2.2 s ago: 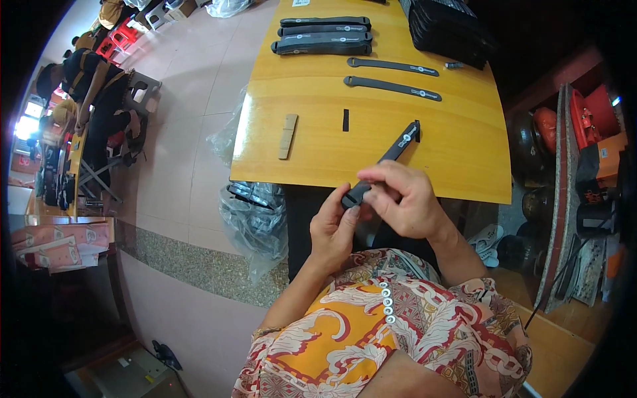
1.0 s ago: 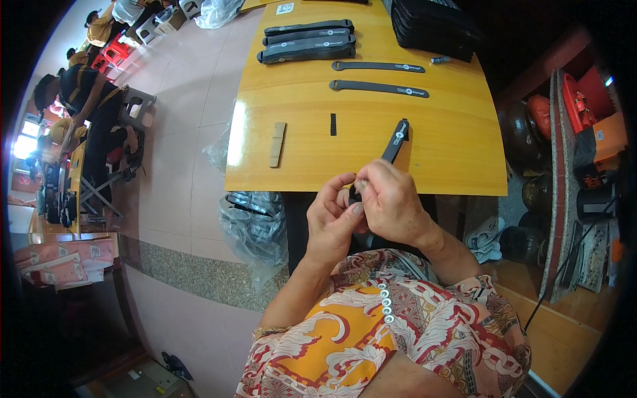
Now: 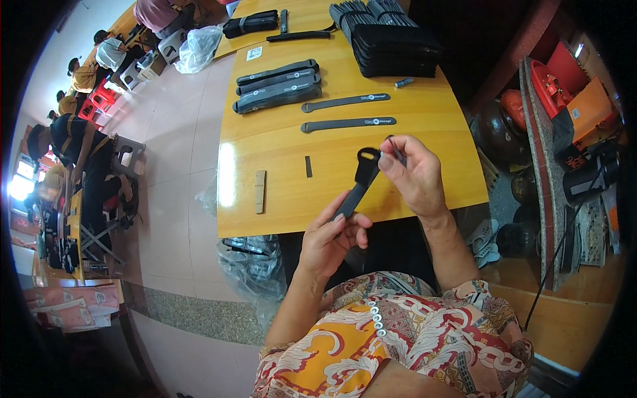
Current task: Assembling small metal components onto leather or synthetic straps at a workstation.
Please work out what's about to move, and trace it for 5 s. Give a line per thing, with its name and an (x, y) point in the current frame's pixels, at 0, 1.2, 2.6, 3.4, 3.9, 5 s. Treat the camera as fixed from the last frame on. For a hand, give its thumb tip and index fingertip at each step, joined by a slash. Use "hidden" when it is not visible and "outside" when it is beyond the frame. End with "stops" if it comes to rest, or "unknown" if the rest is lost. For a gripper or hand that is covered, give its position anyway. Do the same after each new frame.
stack of black straps with white logos: (346, 210) (361, 234) (389, 212) (314, 199) (323, 203) (317, 208)
black strap with white logo: (360, 187) (364, 217) (421, 156) (423, 110) stops
black strap with white logo: hidden hidden (389, 210) (314, 197) (323, 201) (317, 206)
thin metal blade tool: (394, 146) (363, 170) (435, 101) (392, 162) (361, 204) (331, 250)
left hand: (340, 218)/(351, 191) (361, 240)/(362, 219) (369, 272)/(385, 229) (297, 222)/(318, 209) (304, 216)/(326, 205) (307, 221)/(325, 213)
right hand: (384, 156)/(383, 153) (360, 177)/(363, 173) (438, 115)/(438, 120) (409, 114)/(408, 110) (370, 204)/(366, 199) (346, 251)/(337, 244)

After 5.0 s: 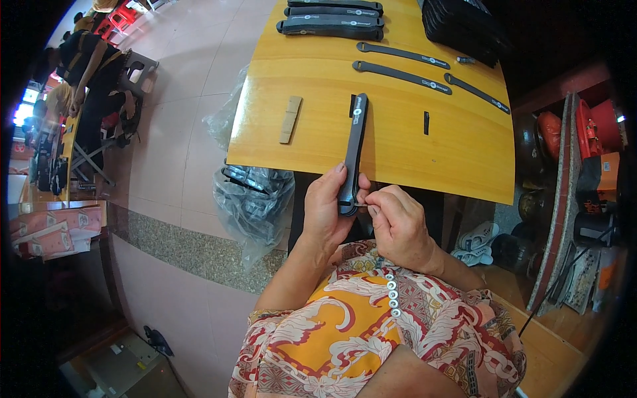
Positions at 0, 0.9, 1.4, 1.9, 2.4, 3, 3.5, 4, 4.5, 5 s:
stack of black straps with white logos: (353, 154) (349, 144) (356, 144) (360, 149) (349, 140) (362, 151) (374, 162) (377, 156) (370, 152) (374, 160)
black strap with white logo: (353, 152) (354, 141) (361, 141) (367, 147) (357, 138) (370, 150) (381, 161) (387, 154) (376, 151) (392, 159)
thin metal blade tool: (360, 205) (362, 207) (363, 205) (358, 208) (357, 208) (366, 220) (364, 211) (361, 201) (358, 196) hidden
left hand: (338, 166)/(359, 162) (355, 179)/(350, 156) (357, 177)/(354, 156) (345, 163)/(365, 172) (344, 160)/(359, 166) (356, 166)/(368, 162) (350, 171)/(364, 158) (373, 211)/(366, 179) (353, 203)/(340, 170) (344, 198)/(326, 164)
right hand: (376, 210)/(371, 200) (375, 212)/(376, 210) (368, 206)/(367, 201) (364, 212)/(368, 207) (361, 220)/(369, 221) (369, 229)/(379, 227) (377, 224)/(370, 209) (375, 195)/(362, 193) (365, 190)/(354, 195) (355, 207)/(348, 179)

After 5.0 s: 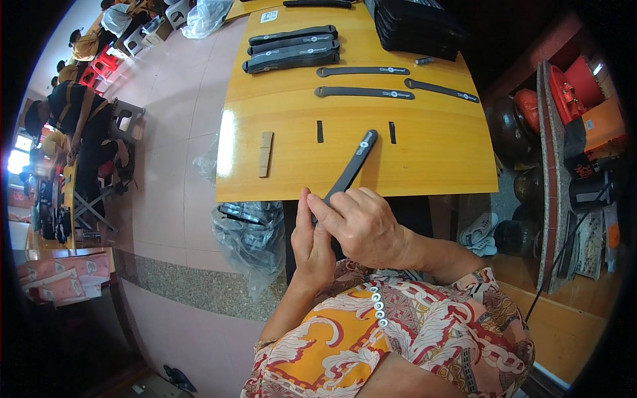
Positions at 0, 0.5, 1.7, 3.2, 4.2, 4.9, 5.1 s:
stack of black straps with white logos: (346, 177) (363, 144) (400, 191) (333, 176) (322, 172) (313, 168) (308, 166)
black strap with white logo: (347, 175) (338, 187) (446, 124) (456, 110) stops
left hand: (324, 217)/(303, 189) (332, 210)/(322, 184) (367, 222)/(381, 221) (316, 191)/(340, 190) (311, 192)/(329, 189) (310, 192)/(327, 194) (309, 193)/(325, 198)
right hand: (332, 224)/(320, 200) (358, 161)/(353, 152) (473, 77)/(476, 82) (351, 230)/(347, 224) (350, 229)/(345, 221) stops

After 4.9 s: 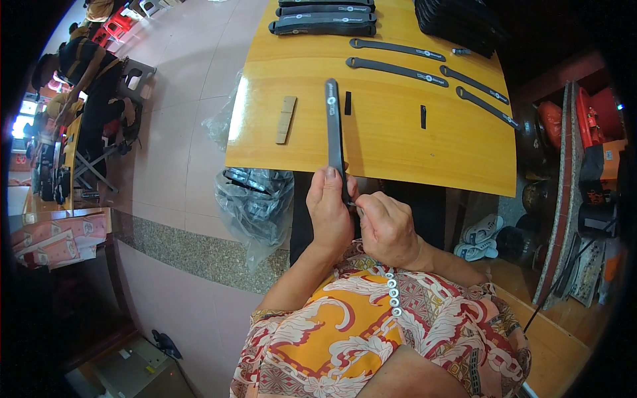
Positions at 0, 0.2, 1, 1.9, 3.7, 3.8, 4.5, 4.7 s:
stack of black straps with white logos: (335, 142) (331, 139) (346, 148) (352, 144) (359, 139) (364, 148) (356, 153) (361, 153)
thin metal blade tool: (353, 204) (354, 203) (358, 203) (358, 205) (371, 197) (367, 197) (355, 198) (352, 199)
left hand: (330, 167)/(347, 171) (329, 168)/(345, 175) (335, 166)/(353, 173) (347, 172)/(359, 173) (357, 145)/(370, 152) (357, 151)/(375, 159) (355, 208)/(345, 185) (351, 206)/(343, 185)
right hand: (366, 210)/(362, 203) (364, 208)/(361, 199) (370, 207)/(366, 200) (371, 209)/(367, 200) (383, 203)/(377, 190) (381, 206)/(374, 193) (361, 196)/(354, 198) (355, 195)/(349, 197)

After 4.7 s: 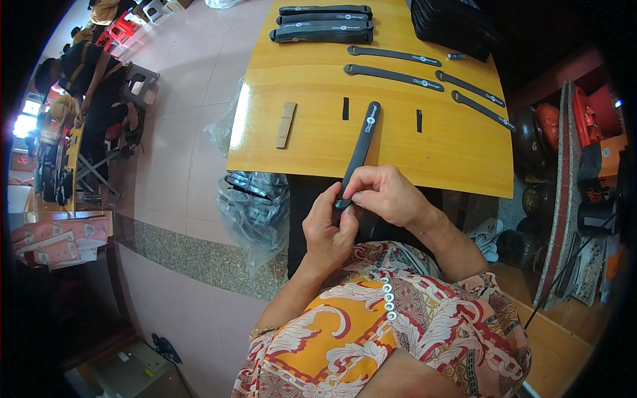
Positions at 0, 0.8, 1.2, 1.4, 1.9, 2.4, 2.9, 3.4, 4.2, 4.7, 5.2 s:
stack of black straps with white logos: (358, 156) (349, 153) (351, 151) (340, 147) (337, 147) (338, 147) (335, 145) (338, 144) (341, 145) (346, 140) (370, 145)
left hand: (349, 209)/(341, 188) (348, 199)/(344, 179) (354, 202)/(350, 175) (347, 199)/(334, 168) (345, 203)/(341, 169) (343, 199)/(341, 169) (338, 194)/(333, 166) (342, 192)/(337, 166) (315, 154)/(349, 157) (340, 158)/(354, 160) (346, 188)/(348, 166)
right hand: (353, 197)/(347, 199) (356, 213)/(341, 197) (360, 190)/(349, 197) (358, 195)/(342, 193) (363, 198)/(343, 191) (349, 199)/(338, 191) (344, 195)/(339, 182) (351, 189)/(347, 177) (361, 193)/(350, 184) (366, 189)/(359, 179) (357, 191)/(354, 179)

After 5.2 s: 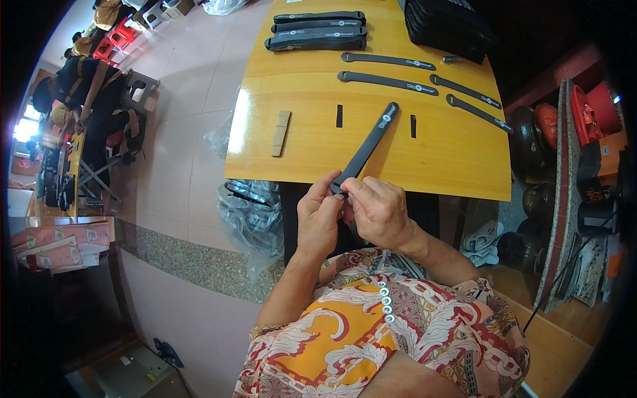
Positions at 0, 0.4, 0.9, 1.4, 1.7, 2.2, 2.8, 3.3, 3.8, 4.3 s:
stack of black straps with white logos: (364, 151) (372, 152) (377, 153) (377, 154) (372, 190) (388, 161) (390, 164) (391, 158) stops
thin metal blade tool: hidden hidden hidden (358, 188) (374, 159) (358, 198) (358, 204) (373, 185) (377, 197) (384, 186)
left hand: (341, 195)/(343, 173) (340, 193)/(344, 170) (352, 187)/(356, 166) (349, 196)/(352, 160) (361, 208)/(363, 166) (358, 201)/(359, 178) (361, 204)/(363, 178) (361, 193)/(361, 168) (364, 195)/(364, 168) (369, 194)/(367, 176)
right hand: (351, 198)/(348, 186) (355, 193)/(351, 186) (358, 190)/(354, 188) (358, 189)/(353, 189) (386, 155)/(375, 161) (371, 200)/(367, 192) (376, 204)/(375, 199) (381, 185)/(380, 174) (390, 206)/(387, 188) (377, 199)/(378, 180)

